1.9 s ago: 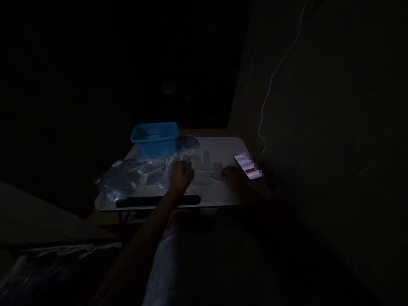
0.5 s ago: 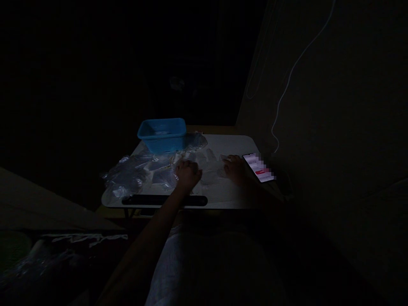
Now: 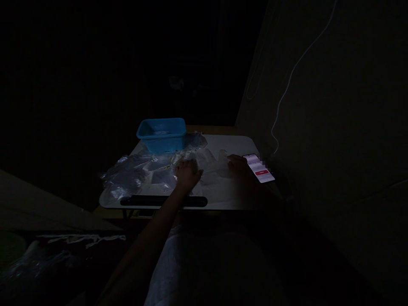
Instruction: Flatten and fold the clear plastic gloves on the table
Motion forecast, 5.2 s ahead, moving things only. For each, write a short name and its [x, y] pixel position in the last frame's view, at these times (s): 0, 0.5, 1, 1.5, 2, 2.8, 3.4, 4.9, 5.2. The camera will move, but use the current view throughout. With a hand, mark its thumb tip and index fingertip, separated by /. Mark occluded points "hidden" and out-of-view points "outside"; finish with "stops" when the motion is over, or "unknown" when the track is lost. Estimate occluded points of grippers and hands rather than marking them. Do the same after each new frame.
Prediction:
left hand: [201, 170]/[194, 161] [197, 169]/[194, 161] [204, 172]/[204, 165] [206, 179]/[209, 169] [206, 179]/[209, 170] [206, 178]/[207, 167] [206, 178]/[208, 169] [202, 174]/[202, 174] [203, 174]/[202, 176]
right hand: [230, 162]/[226, 157] [230, 173]/[224, 167] [229, 173]/[224, 167] [229, 173]/[224, 167] [229, 171]/[222, 163] [216, 167]/[211, 163] [223, 169]/[214, 162] [223, 175]/[217, 174] [212, 164]/[209, 166]

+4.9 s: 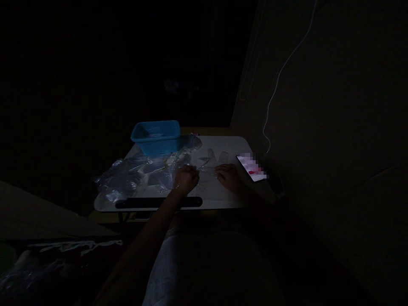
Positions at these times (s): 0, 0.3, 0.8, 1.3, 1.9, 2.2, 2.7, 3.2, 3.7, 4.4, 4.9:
right hand: [217, 175]/[212, 174] [206, 164]/[204, 166] [207, 164]/[201, 165] [201, 164]/[203, 166] [201, 164]/[203, 167] [199, 162]/[203, 165] [202, 157]/[205, 161] [209, 172]/[203, 170] [224, 167]/[219, 161] [210, 159]/[207, 158] [213, 163]/[209, 159]

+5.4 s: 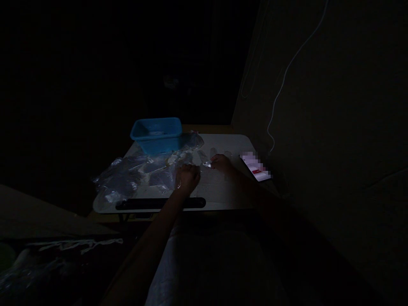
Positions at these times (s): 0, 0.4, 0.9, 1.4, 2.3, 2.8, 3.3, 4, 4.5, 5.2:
left hand: [199, 172]/[197, 172] [198, 173]/[197, 173] [196, 167]/[192, 172] [199, 169]/[195, 169] [193, 170]/[194, 165] [200, 175]/[200, 164] [199, 174]/[197, 176] [198, 173]/[194, 175] [198, 172]/[196, 170] [199, 172]/[196, 174]
right hand: [212, 165]/[209, 162] [208, 159]/[206, 160] [210, 163]/[207, 161] [203, 157]/[202, 156] [206, 169]/[205, 164] [208, 169]/[205, 163] [206, 164]/[204, 164] [199, 173]/[197, 165] [199, 174]/[194, 165] [202, 171]/[200, 163]

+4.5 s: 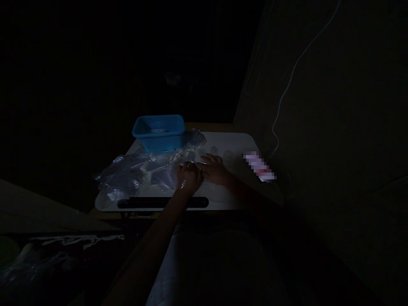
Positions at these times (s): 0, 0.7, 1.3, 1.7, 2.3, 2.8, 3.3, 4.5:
right hand: [201, 173]/[197, 164] [204, 170]/[202, 161] [211, 164]/[207, 162] [213, 162]/[209, 158] [205, 158]/[200, 155] [203, 159]/[198, 154] [202, 156]/[200, 155] [207, 164]/[201, 161]

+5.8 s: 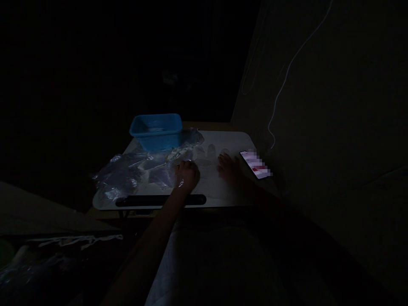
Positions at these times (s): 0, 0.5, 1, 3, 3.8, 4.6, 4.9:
right hand: [218, 168]/[216, 160] [229, 174]/[224, 171] [226, 173]/[220, 167] [223, 170]/[219, 167] [217, 167]/[214, 164] [224, 202]/[220, 192] [228, 207]/[224, 198]

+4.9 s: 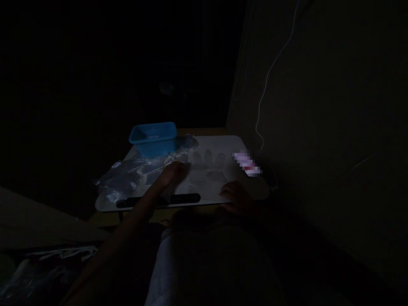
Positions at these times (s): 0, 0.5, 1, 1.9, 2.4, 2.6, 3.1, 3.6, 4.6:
clear plastic glove: [203, 169] [208, 174] [211, 178] [209, 178] [207, 178] [207, 178] [207, 179] [208, 175] [214, 178]
left hand: [180, 162]/[184, 168] [192, 184]/[198, 177] [199, 195]/[202, 195] [201, 195]/[202, 197] [202, 197]/[202, 199] [201, 197]/[202, 200] [202, 197]/[202, 201] [198, 187]/[199, 190] [206, 190]/[207, 191]
right hand: [222, 205]/[219, 196] [228, 202]/[226, 203] [232, 189]/[229, 188] [230, 201]/[228, 188] [225, 202]/[221, 184] [225, 203]/[223, 180] [223, 202]/[219, 178] [228, 196]/[223, 181] unknown

